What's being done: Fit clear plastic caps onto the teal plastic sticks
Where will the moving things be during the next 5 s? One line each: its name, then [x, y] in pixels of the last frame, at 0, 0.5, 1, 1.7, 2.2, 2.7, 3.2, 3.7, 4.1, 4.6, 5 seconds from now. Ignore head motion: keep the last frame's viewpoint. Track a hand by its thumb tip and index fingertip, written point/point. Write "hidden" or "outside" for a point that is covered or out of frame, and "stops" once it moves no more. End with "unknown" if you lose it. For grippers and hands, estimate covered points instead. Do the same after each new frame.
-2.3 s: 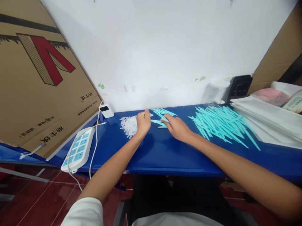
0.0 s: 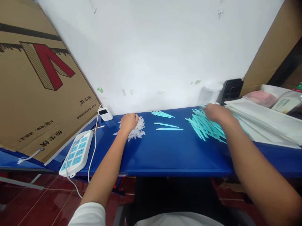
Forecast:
teal plastic stick: [167, 125] [167, 125] [167, 125] [167, 125] [165, 128] [166, 128] [170, 120] [168, 124] [168, 126] [167, 123] [175, 116]
teal plastic stick: [170, 129] [170, 129] [170, 129] [170, 129] [170, 129] [170, 129] [171, 137] [170, 133] [173, 132] [167, 127] [175, 119]
left hand: [137, 115]/[135, 120] [140, 116]/[138, 117] [163, 123]/[163, 128] [158, 126]/[157, 119] [162, 129]/[163, 127] [162, 127]/[160, 128] [169, 149]/[162, 144] [162, 137]/[157, 136] [164, 130]/[161, 130] [164, 128]/[162, 128] [153, 119]/[152, 121]
right hand: [203, 108]/[206, 111] [202, 105]/[207, 108] [169, 125]/[170, 131] [179, 120]/[180, 116] [169, 128]/[170, 127] [170, 127]/[170, 128] [175, 121]/[172, 121] [172, 124]/[171, 125] [170, 126]/[167, 127] [167, 127]/[168, 130] [177, 118]/[176, 121]

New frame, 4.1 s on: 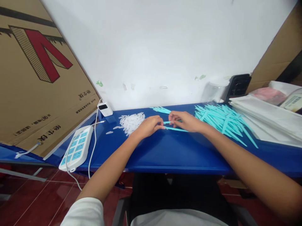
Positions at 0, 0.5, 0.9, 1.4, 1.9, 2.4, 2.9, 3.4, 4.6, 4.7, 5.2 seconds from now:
teal plastic stick: [170, 122] [168, 120] [178, 112] [171, 118] [186, 106] hidden hidden hidden hidden hidden hidden
teal plastic stick: [175, 129] [168, 123] [176, 115] [171, 122] [186, 109] hidden hidden hidden hidden hidden hidden
bunch of teal plastic sticks: [162, 110] [162, 110] [162, 110] [162, 110] [162, 110] [162, 110] [162, 110] [162, 110] [168, 116] stops
left hand: [165, 127]/[162, 127] [165, 125]/[164, 125] [154, 115]/[153, 118] [164, 123]/[164, 124] [147, 111]/[145, 115] [133, 118]/[131, 117] [122, 116]/[118, 115] [129, 119]/[121, 117] [164, 116]/[163, 117] [164, 116]/[162, 120] [165, 112]/[158, 121]
right hand: [172, 123]/[169, 124] [169, 124]/[169, 127] [179, 115]/[178, 118] [175, 122]/[173, 123] [188, 110]/[187, 111] [214, 113]/[218, 111] [211, 103]/[215, 106] [185, 110]/[186, 112] [173, 118]/[177, 121] [172, 118]/[177, 123] [170, 119]/[178, 124]

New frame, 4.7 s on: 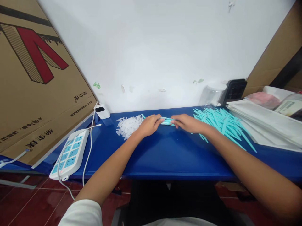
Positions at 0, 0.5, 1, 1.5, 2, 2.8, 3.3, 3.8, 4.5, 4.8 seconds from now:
bunch of teal plastic sticks: [168, 121] [168, 121] [182, 105] [169, 110] [182, 103] hidden hidden hidden hidden hidden
left hand: [164, 120]/[161, 123] [164, 116]/[157, 125] [146, 112]/[140, 119] [163, 113]/[162, 120] [140, 110]/[138, 114] [168, 129]/[171, 125] [165, 128]/[163, 128] [162, 126]/[161, 126] [162, 122]/[161, 123] [162, 122]/[161, 122]
right hand: [171, 122]/[176, 127] [169, 123]/[178, 128] [185, 107]/[189, 114] [174, 113]/[176, 119] [186, 105]/[186, 110] unknown

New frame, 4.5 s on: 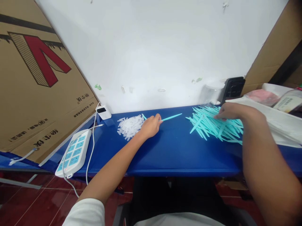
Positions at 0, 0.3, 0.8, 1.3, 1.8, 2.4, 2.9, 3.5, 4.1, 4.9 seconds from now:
teal plastic stick: [235, 141] [235, 141] [235, 141] [235, 141] [235, 141] [235, 141] [247, 147] hidden hidden hidden
left hand: [161, 121]/[160, 121] [162, 121]/[160, 121] [162, 121]/[161, 122] [162, 121]/[161, 121] [162, 121]/[161, 122] [162, 121]/[161, 122] [162, 121]/[161, 121] [162, 121]/[161, 122] [163, 121]/[162, 121] [134, 116]/[133, 116]
right hand: [215, 117]/[225, 121] [211, 117]/[220, 116] [211, 119]/[216, 118] [213, 124]/[217, 122] [215, 102]/[219, 106] [219, 118]/[222, 119] [247, 148]/[257, 149] [207, 112]/[214, 114] [197, 124]/[202, 124] unknown

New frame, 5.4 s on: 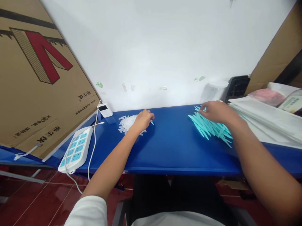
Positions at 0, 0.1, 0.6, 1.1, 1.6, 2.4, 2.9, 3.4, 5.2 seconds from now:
teal plastic stick: [151, 121] [151, 121] [146, 116] [158, 116] [175, 122] hidden hidden hidden hidden
left hand: [150, 120]/[153, 120] [150, 120]/[153, 121] [155, 121]/[152, 123] [164, 124]/[167, 119] [162, 118]/[165, 110] [139, 114]/[137, 114] [184, 212]/[179, 201] [182, 209]/[174, 205] unknown
right hand: [199, 112]/[202, 112] [196, 112]/[198, 112] [187, 115]/[187, 116] [184, 116]/[184, 118] [176, 125]/[179, 126] unknown

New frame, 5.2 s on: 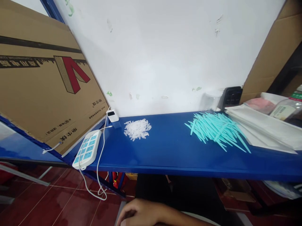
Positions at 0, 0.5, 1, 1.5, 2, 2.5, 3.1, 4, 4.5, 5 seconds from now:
teal plastic stick: hidden hidden hidden hidden hidden [189, 122] [171, 124] [168, 122] [170, 116] [170, 116]
clear plastic cap: hidden hidden hidden hidden hidden hidden [154, 126] [158, 123] [157, 118] [157, 119]
right hand: outside outside [155, 177]/[155, 179] [187, 111]/[190, 113] [189, 124]/[199, 125] [191, 127]/[195, 127] [175, 125]/[174, 125] [173, 122]/[172, 123] [172, 117]/[171, 118] [172, 118]/[170, 116]

